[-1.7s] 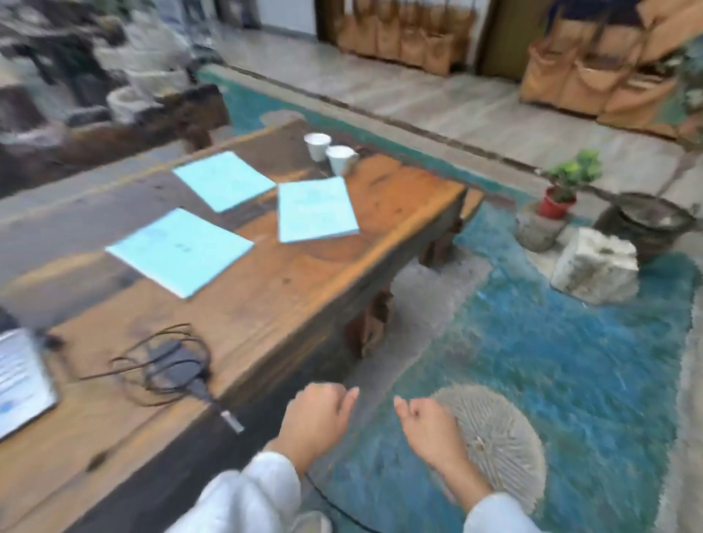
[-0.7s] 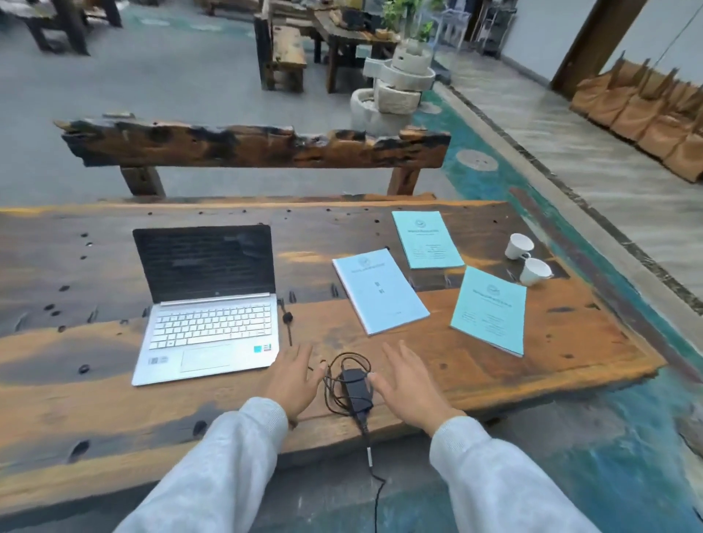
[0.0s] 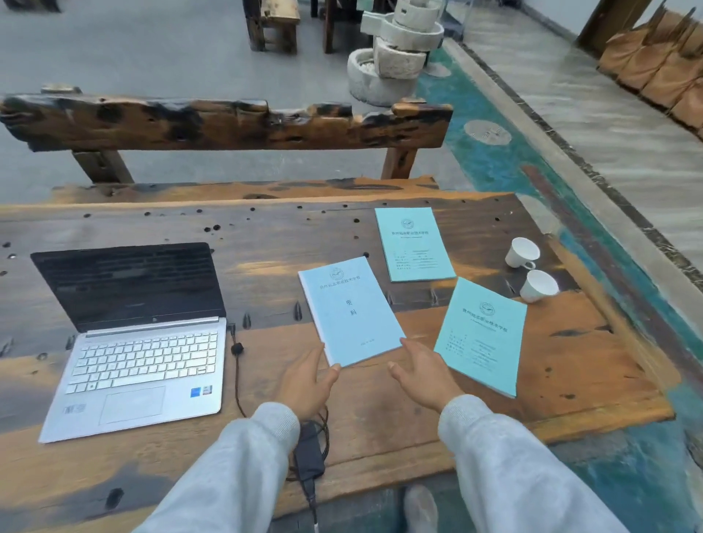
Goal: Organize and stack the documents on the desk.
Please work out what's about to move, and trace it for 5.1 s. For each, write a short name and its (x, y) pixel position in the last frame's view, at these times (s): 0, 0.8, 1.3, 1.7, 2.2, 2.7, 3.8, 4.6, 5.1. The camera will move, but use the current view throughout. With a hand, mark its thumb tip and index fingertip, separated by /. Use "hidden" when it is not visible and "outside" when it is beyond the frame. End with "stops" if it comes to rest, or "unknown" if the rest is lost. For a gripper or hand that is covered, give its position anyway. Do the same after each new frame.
teal booklet: (414, 243) (414, 243) (414, 243) (414, 243) (414, 243) (416, 242) (362, 303) (352, 316) (353, 317)
left hand: (336, 365)/(323, 342) (338, 328)/(336, 325) (335, 332)/(322, 330) (326, 339)/(320, 333) (362, 288)/(356, 276) (403, 256)/(395, 253) (343, 327)/(335, 311) (331, 331)/(317, 325) (330, 333)/(316, 324)
right hand: (391, 364)/(403, 339) (387, 317)/(386, 304) (387, 318)/(386, 312) (388, 326)/(387, 320) (418, 293)/(424, 283) (440, 256)/(443, 255) (390, 312)/(391, 306) (384, 330)/(384, 321) (383, 331)/(386, 318)

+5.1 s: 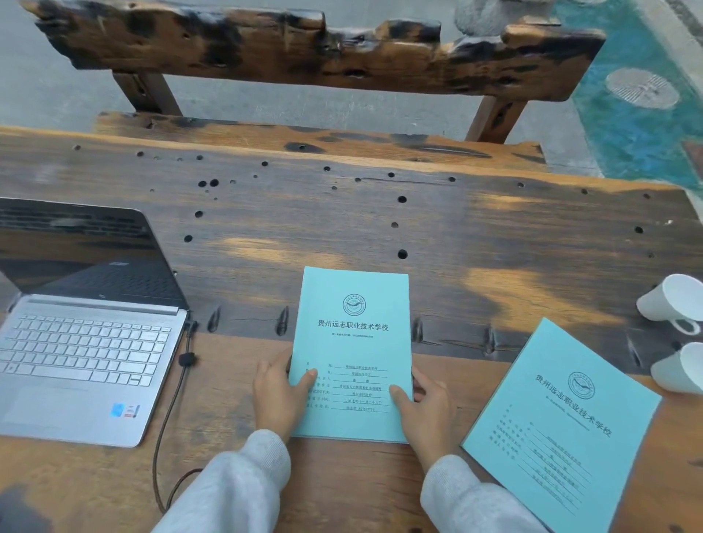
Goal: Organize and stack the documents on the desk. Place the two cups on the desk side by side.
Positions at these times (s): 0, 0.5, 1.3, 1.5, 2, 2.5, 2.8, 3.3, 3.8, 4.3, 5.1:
teal booklet: (564, 424) (564, 424) (585, 432) (571, 403) (376, 359) (355, 347) (354, 349) stops
left hand: (313, 369)/(299, 348) (345, 368)/(326, 337) (535, 404)/(537, 393) (521, 395)/(522, 381) (327, 360)/(328, 349) (307, 362)/(298, 329) (302, 377)/(300, 339) (299, 384)/(295, 348) (301, 386)/(295, 351) (349, 368)/(332, 321) outside/(702, 338)
right hand: (394, 384)/(405, 362) (456, 388)/(464, 374) (602, 436)/(632, 419) (589, 417)/(607, 403) (412, 368)/(421, 344) (388, 354)/(400, 340) (387, 355)/(397, 339) (390, 363)/(395, 348) (397, 368)/(402, 356) (466, 377)/(468, 373) outside

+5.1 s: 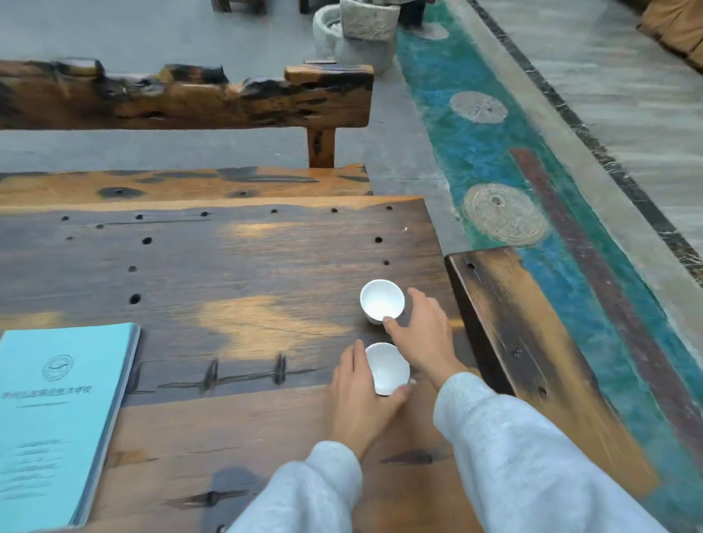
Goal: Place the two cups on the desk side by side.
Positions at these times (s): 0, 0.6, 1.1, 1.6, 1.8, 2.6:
white cup: (381, 301) (376, 302) (404, 326) (453, 441) (469, 499) outside
white cup: (384, 368) (382, 369) (377, 379) (394, 450) (406, 496) outside
left hand: (411, 382)/(362, 341) (417, 378)/(375, 334) (408, 401)/(382, 354) (426, 499)/(401, 427) outside/(416, 473) outside
right hand: (386, 322)/(406, 296) (359, 320)/(387, 285) (391, 352)/(412, 312) (439, 489)/(465, 436) outside/(481, 482) outside

